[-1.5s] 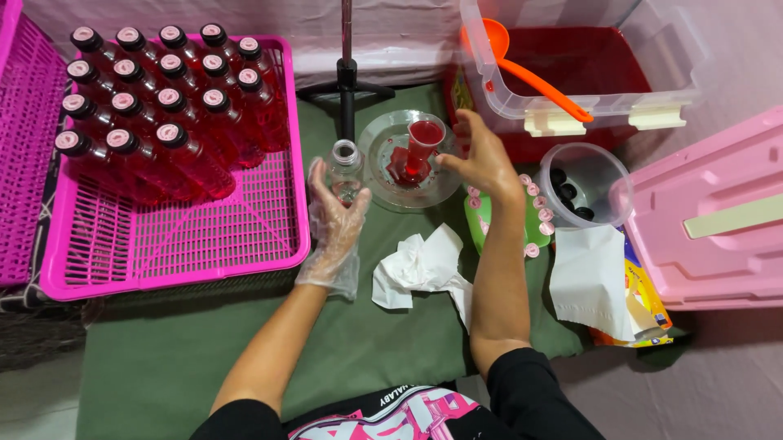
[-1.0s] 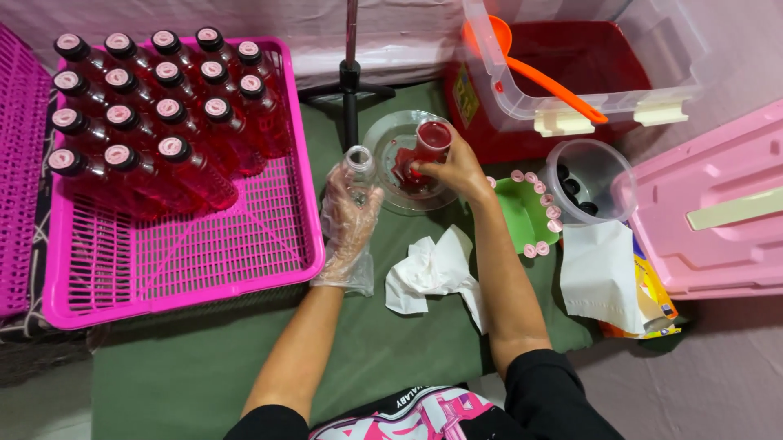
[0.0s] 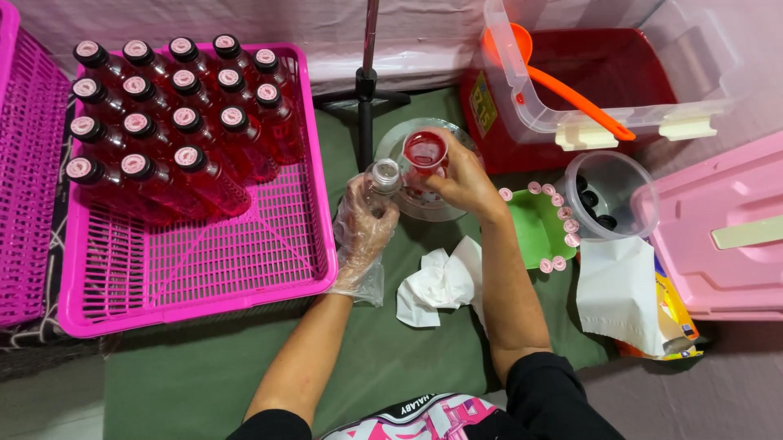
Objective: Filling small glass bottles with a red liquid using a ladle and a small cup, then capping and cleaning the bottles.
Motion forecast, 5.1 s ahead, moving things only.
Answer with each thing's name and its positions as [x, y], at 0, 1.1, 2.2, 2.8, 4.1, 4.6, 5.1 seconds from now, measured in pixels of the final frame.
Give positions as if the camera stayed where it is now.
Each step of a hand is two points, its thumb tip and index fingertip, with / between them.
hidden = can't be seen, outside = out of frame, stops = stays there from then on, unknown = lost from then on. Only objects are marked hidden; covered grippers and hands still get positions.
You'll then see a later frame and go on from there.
right hand: [414, 180]/[415, 134] [426, 185]/[420, 138] [430, 183]/[423, 137] [431, 185]/[427, 137] [433, 181]/[427, 135] stops

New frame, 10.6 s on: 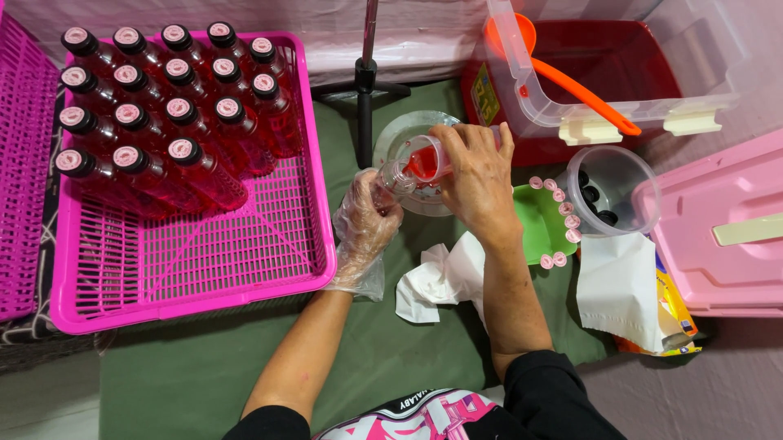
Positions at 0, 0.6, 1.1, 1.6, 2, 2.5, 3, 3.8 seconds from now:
right hand: [444, 176]/[430, 132] [444, 174]/[430, 132] [448, 175]/[431, 132] [450, 176]/[431, 132] [452, 174]/[432, 132] [456, 172]/[431, 132] stops

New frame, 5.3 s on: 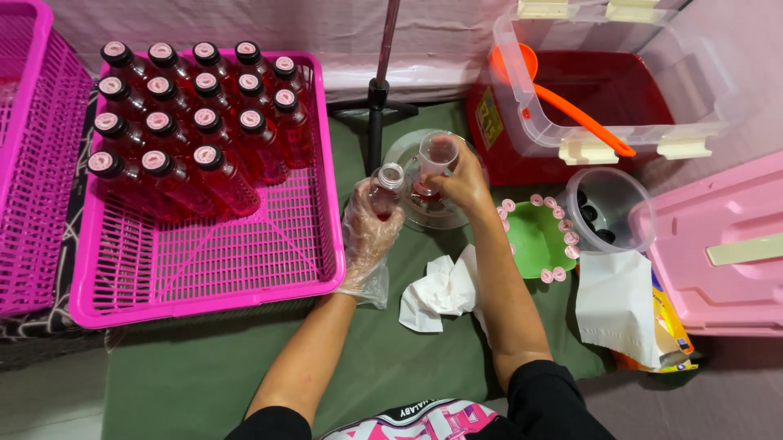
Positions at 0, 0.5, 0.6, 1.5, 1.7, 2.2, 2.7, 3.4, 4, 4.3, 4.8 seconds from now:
orange plastic ladle: [553, 100] [553, 100] [553, 100] [562, 98] [565, 98] [588, 116] [651, 115] [559, 163] [538, 175] [515, 189] [505, 199]
right hand: [420, 180]/[431, 140] [448, 191]/[469, 146] [473, 196]/[486, 160] [625, 119]/[620, 109] [631, 119]/[617, 104] [678, 136]/[659, 126] outside/[765, 139] [681, 186]/[658, 179] [628, 221]/[613, 203] [577, 255]/[564, 241] [563, 274]/[547, 260]

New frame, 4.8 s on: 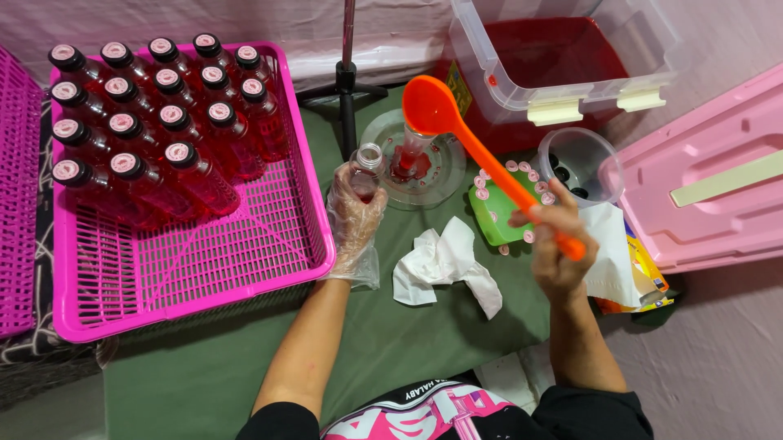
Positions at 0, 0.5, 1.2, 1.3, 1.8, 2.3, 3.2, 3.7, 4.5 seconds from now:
orange plastic ladle: [483, 156] [569, 49] [551, 72] [564, 76] [615, 69] [544, 114] [481, 152] [544, 103] [537, 70]
right hand: [545, 222]/[529, 210] [634, 90]/[628, 80] [626, 80]/[615, 76] [647, 82]/[634, 79] [743, 91]/[724, 88] [659, 121]/[640, 120] [535, 224]/[524, 209] [642, 157]/[632, 145] [600, 75]/[590, 73]

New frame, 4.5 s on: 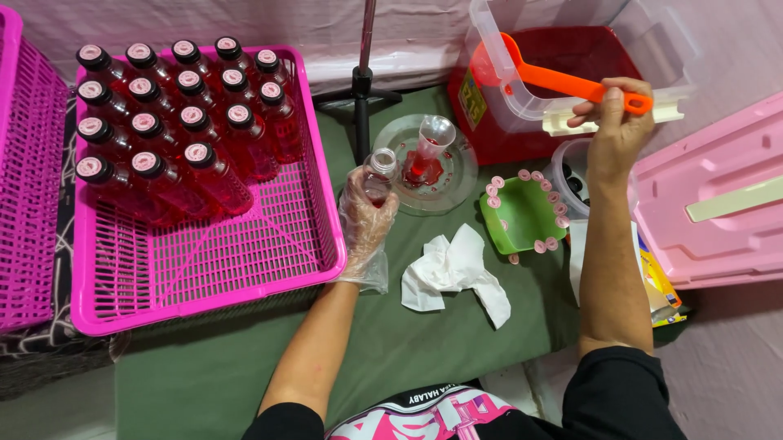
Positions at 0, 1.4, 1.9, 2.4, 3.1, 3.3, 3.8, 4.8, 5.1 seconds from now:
orange plastic ladle: [553, 81] [567, 116] [541, 130] [523, 147] [561, 113] [606, 70] [555, 84] [626, 85] [578, 108]
right hand: [617, 87]/[607, 85] [687, 126]/[670, 126] [635, 153]/[625, 145] [601, 191]/[592, 183] [658, 159]/[650, 147] [692, 114]/[684, 105] [616, 96]/[609, 92] [755, 112]/[734, 106] [701, 126]/[682, 123]

